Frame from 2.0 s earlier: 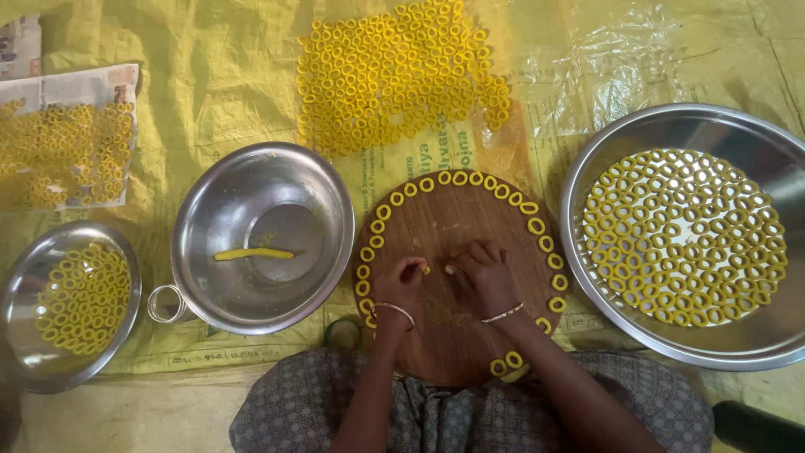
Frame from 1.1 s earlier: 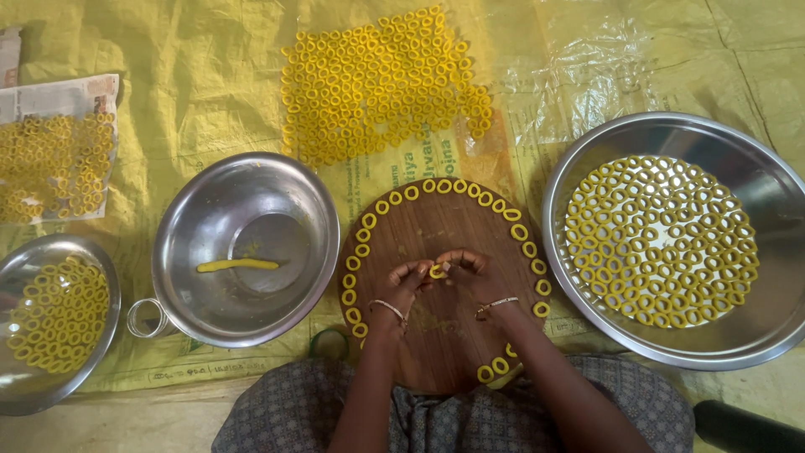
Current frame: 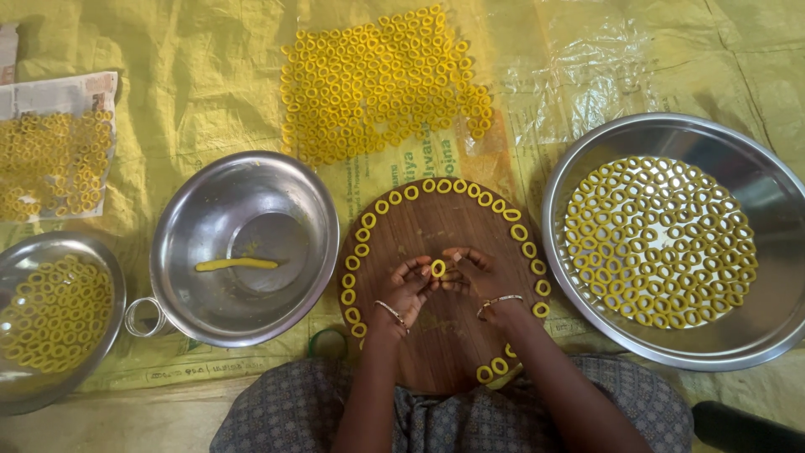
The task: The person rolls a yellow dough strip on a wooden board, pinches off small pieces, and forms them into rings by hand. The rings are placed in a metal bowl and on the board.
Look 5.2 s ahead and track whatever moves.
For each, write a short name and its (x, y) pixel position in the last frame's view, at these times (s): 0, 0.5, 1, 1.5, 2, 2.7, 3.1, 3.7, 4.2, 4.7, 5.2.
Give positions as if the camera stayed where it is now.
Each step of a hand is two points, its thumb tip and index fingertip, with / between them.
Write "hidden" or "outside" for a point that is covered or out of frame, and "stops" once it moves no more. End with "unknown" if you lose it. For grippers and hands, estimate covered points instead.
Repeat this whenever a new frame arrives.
yellow dough strip: hidden hidden hidden hidden (461, 260) (461, 260) (461, 260) (463, 262) (461, 273) (453, 281) (455, 273)
small yellow dough ring: (438, 268) (436, 262) (442, 267) (443, 276) (419, 303) (385, 342) (387, 344) (388, 348) hidden hidden hidden
left hand: (427, 270)/(428, 261) (422, 264)/(424, 256) (430, 272)/(426, 258) (432, 277)/(429, 262) (426, 282)/(413, 264) (373, 278)/(372, 270) (375, 278)/(376, 273) (389, 290)/(384, 283) (413, 306)/(411, 292) (422, 321)/(410, 278) (427, 317)/(414, 277)
right hand: (457, 255)/(445, 256) (450, 259)/(441, 259) (451, 262)/(443, 258) (448, 267)/(441, 266) (458, 286)/(451, 272) (388, 344)/(384, 335) (390, 343)/(383, 333) (444, 285)/(438, 272) (455, 287)/(450, 268) (451, 291)/(450, 278) (461, 281)/(453, 264)

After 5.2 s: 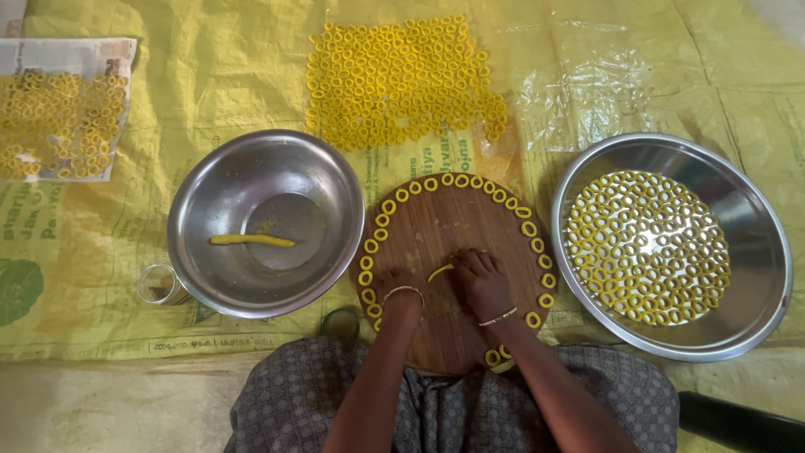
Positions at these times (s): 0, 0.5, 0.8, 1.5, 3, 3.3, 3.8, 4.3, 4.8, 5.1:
yellow dough strip: (453, 266) (442, 259) (454, 274) (451, 263) (459, 264) (466, 270) (463, 269) (462, 267) (461, 269) (463, 284)
right hand: (457, 273)/(451, 257) (434, 274)/(435, 240) (437, 310)/(441, 273) (438, 284)/(446, 250) (448, 280)/(458, 249) (451, 299)/(461, 265) (452, 289)/(465, 257) (454, 284)/(467, 253) (456, 283)/(471, 252) (458, 314)/(472, 280)

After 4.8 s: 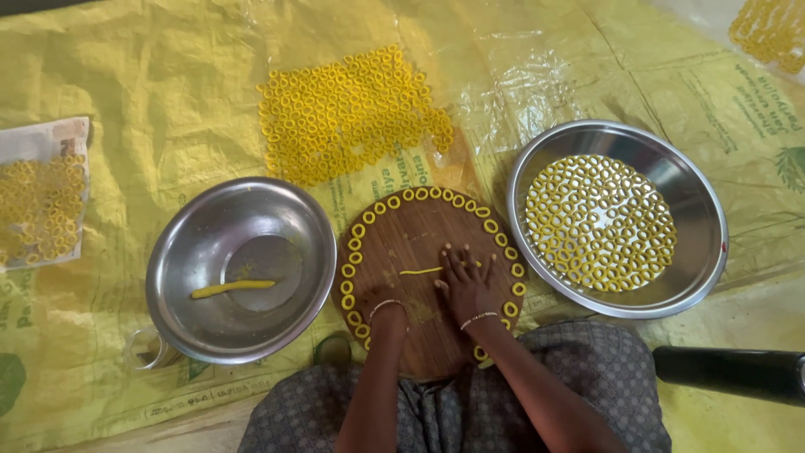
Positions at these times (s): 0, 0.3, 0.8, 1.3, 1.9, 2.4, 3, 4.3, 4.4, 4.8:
yellow dough strip: (439, 268) (444, 279) (466, 262) (568, 204) (550, 191) (554, 195) (559, 187) hidden hidden hidden
small yellow dough ring: hidden hidden hidden hidden hidden (438, 269) (435, 272) hidden hidden (416, 267)
right hand: (437, 283)/(445, 250) (445, 311)/(451, 276) (471, 266)/(465, 255) (462, 271)/(455, 261) (444, 274)/(439, 270) (451, 269)/(448, 261) stops

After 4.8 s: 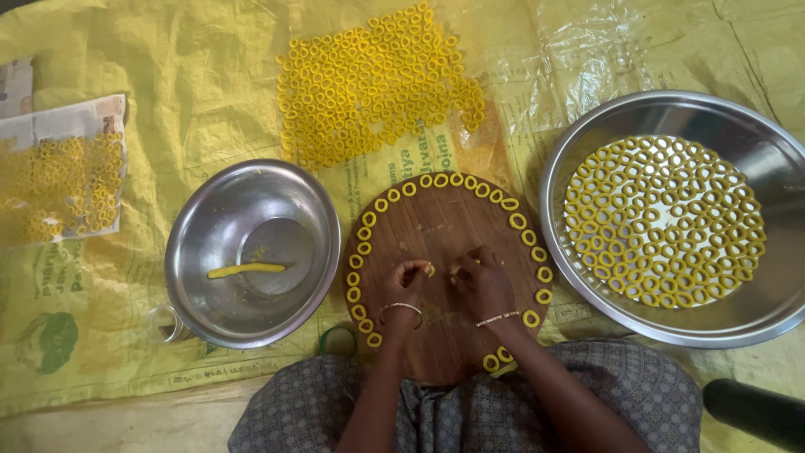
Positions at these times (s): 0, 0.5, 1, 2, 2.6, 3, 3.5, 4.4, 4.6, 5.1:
yellow dough strip: hidden (450, 294) (450, 294) (450, 294) (450, 294) (450, 294) (450, 294) (450, 294) (408, 322) (291, 395)
small yellow dough ring: (429, 269) (439, 273) (440, 280) (436, 275) (392, 278) (385, 275) (374, 277) stops
left hand: (428, 267)/(426, 262) (434, 267)/(436, 262) (435, 271)/(437, 271) (428, 273)/(428, 266) (382, 273)/(386, 268) (379, 271)/(377, 266) (368, 276)/(366, 269) (379, 296)/(377, 276) (411, 332)/(406, 308) unknown
right hand: (455, 280)/(455, 268) (446, 275)/(447, 264) (451, 276)/(448, 267) (451, 269)/(441, 271) (472, 261)/(463, 254) (478, 251)/(469, 250) (484, 248)/(474, 248) (487, 256)/(482, 246) (482, 274)/(479, 255) (447, 294)/(440, 277)

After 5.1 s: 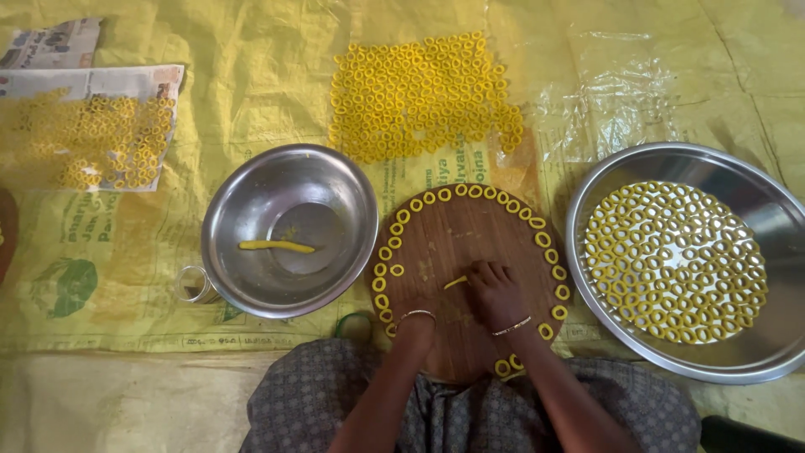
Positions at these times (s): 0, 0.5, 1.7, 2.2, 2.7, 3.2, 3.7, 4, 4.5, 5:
yellow dough strip: (464, 279) (405, 286) (394, 283) (400, 287) (410, 294) (408, 291) (411, 276) (413, 285) (420, 283) (425, 275)
right hand: (469, 289)/(466, 272) (449, 296)/(450, 262) (451, 283)/(452, 250) (462, 297)/(462, 264) (468, 312)/(469, 278) (470, 313)/(471, 279) (459, 286)/(461, 252) (463, 307)/(463, 273) (461, 299)/(469, 261) (465, 279)/(475, 244)

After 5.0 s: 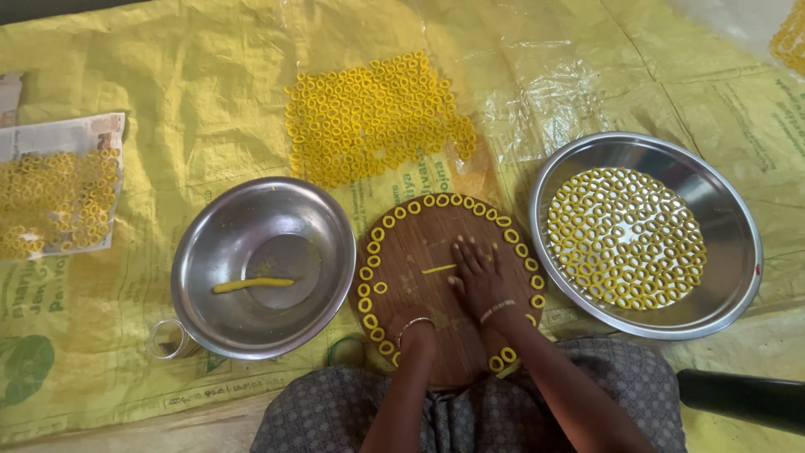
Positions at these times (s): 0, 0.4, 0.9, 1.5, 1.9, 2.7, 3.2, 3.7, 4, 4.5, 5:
yellow dough strip: (453, 266) (458, 266) (464, 275) (450, 269) (465, 266) (463, 264) (470, 263) (473, 265) (472, 265) hidden hidden
right hand: (451, 279)/(456, 243) (456, 280)/(464, 246) (467, 303)/(473, 268) (470, 260)/(460, 257) (466, 265)/(452, 267) (458, 281)/(453, 275) (464, 275)/(461, 267) (458, 278)/(455, 274) (456, 276)/(453, 273) (462, 272)/(455, 259) (459, 276)/(454, 268)

